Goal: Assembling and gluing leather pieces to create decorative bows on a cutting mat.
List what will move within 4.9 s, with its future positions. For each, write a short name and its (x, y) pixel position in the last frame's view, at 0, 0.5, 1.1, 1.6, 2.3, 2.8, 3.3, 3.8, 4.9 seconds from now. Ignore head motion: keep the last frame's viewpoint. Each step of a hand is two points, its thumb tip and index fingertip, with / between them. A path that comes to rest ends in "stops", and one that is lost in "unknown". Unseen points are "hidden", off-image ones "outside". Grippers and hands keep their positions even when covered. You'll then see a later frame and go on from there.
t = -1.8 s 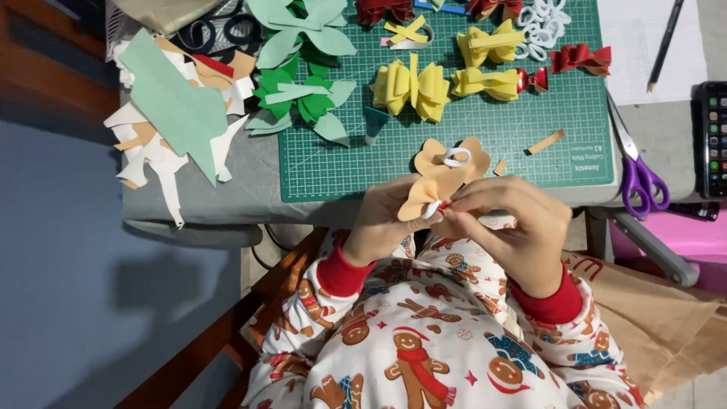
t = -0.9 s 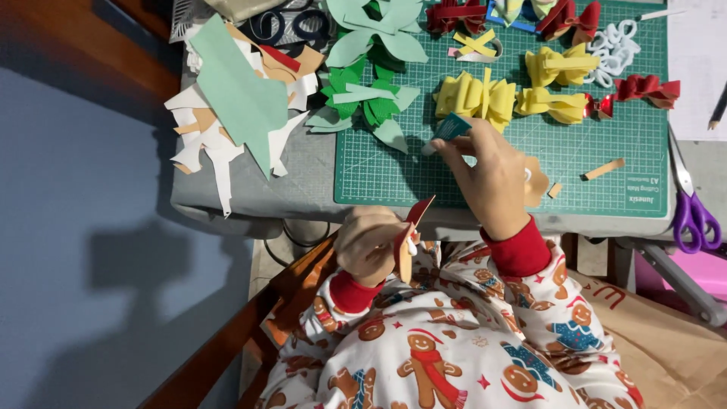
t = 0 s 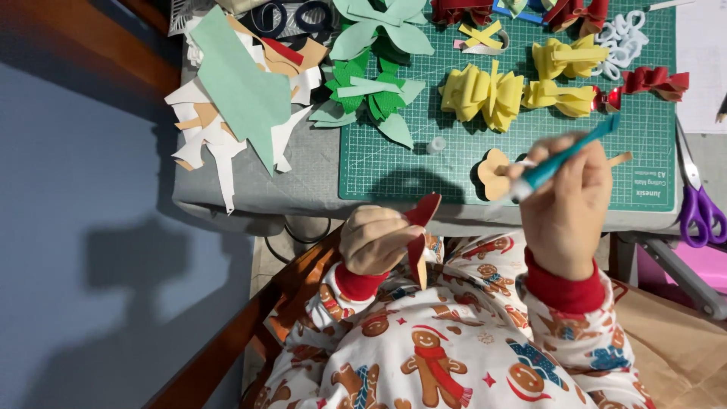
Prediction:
tan and red leather bow with white elastic loop: (420, 231) (438, 244) (457, 246) (464, 249) (466, 253) (468, 256) (470, 257) (470, 258) (391, 185)
teal glue tube: (562, 160) (523, 212) (524, 210) (541, 215) (547, 223) (551, 223) (562, 231) (559, 228) (461, 123)
left hand: (425, 235)/(420, 228) (446, 245)/(440, 242) (453, 248)/(454, 243) (463, 256)/(463, 247) (466, 261)/(465, 252) (464, 261)/(466, 255) (470, 267)/(467, 260) (466, 266)/(469, 258) (390, 197)/(386, 183)
right hand: (579, 155)/(560, 153) (550, 204)/(535, 207) (549, 198)/(533, 204) (556, 209)/(542, 212) (561, 218)/(545, 220) (563, 217)/(547, 221) (577, 227)/(559, 230) (573, 224)/(560, 228) (465, 124)/(467, 117)

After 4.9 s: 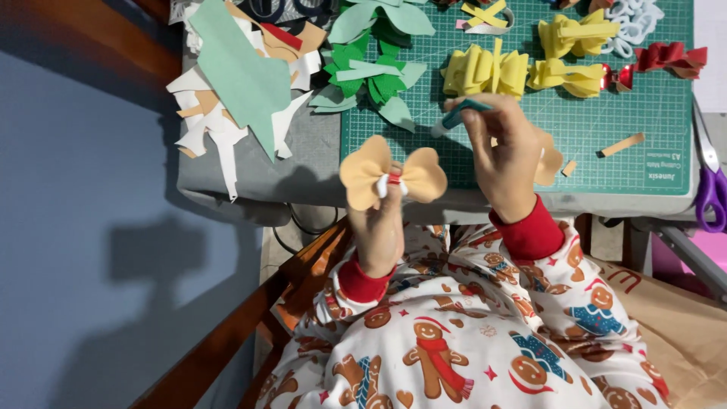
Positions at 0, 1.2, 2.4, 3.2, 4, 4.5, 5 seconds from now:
tan and red leather bow with white elastic loop: (393, 177) (440, 193) (462, 200) (477, 213) (490, 206) (487, 200) (493, 205)
left hand: (392, 189)/(388, 176) (439, 203)/(445, 188) (460, 202)/(464, 200) (476, 219)/(483, 214) (489, 209)/(493, 207) (486, 204)/(492, 200) (493, 211)/(497, 211)
right hand: (467, 114)/(468, 106) (456, 206)/(475, 183) (469, 228)/(493, 201) (665, 167)/(669, 166) (573, 173)/(584, 166) (605, 201)/(616, 202) (514, 223)/(536, 223)

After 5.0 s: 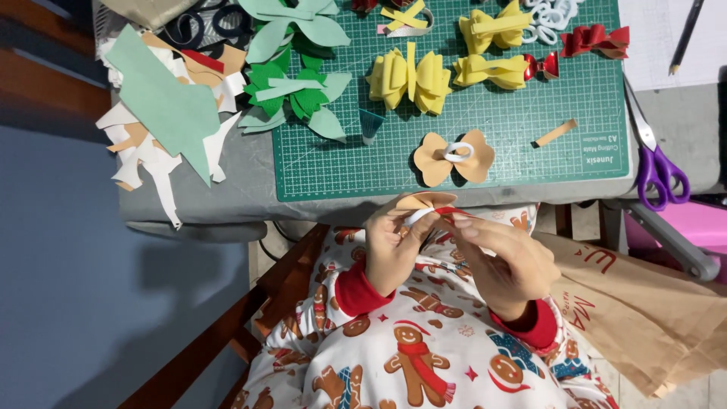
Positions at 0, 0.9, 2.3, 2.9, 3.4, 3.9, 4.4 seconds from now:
tan and red leather bow with white elastic loop: (434, 210) (432, 212) (414, 211) (428, 214) (429, 214) stops
left hand: (435, 215)/(441, 215) (433, 219)/(440, 204) (414, 216)/(421, 210) (427, 220)/(433, 217) (428, 219)/(435, 213) (428, 223)/(432, 221) (429, 227)/(434, 228)
right hand: (455, 226)/(472, 226) (451, 233)/(489, 246) (496, 229)/(535, 237) (519, 176)/(512, 163) (453, 233)/(466, 224) (442, 240)/(460, 235) (439, 247)/(457, 239)

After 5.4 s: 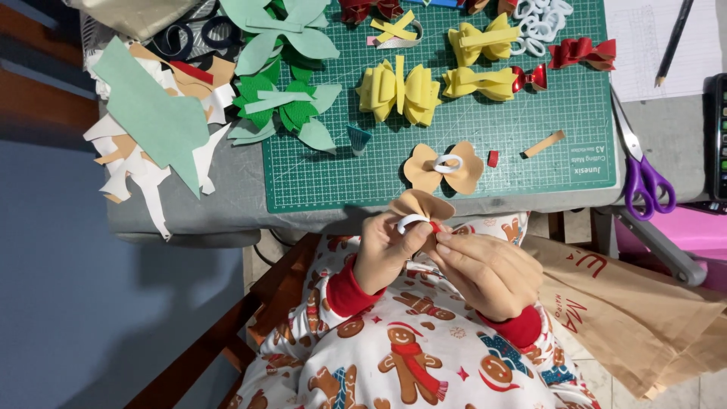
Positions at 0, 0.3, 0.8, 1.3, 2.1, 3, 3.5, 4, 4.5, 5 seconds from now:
right hand: (431, 249)/(446, 245) (435, 250)/(448, 244) (486, 237)/(490, 235) (505, 194)/(509, 185) (487, 218)/(499, 186) stops

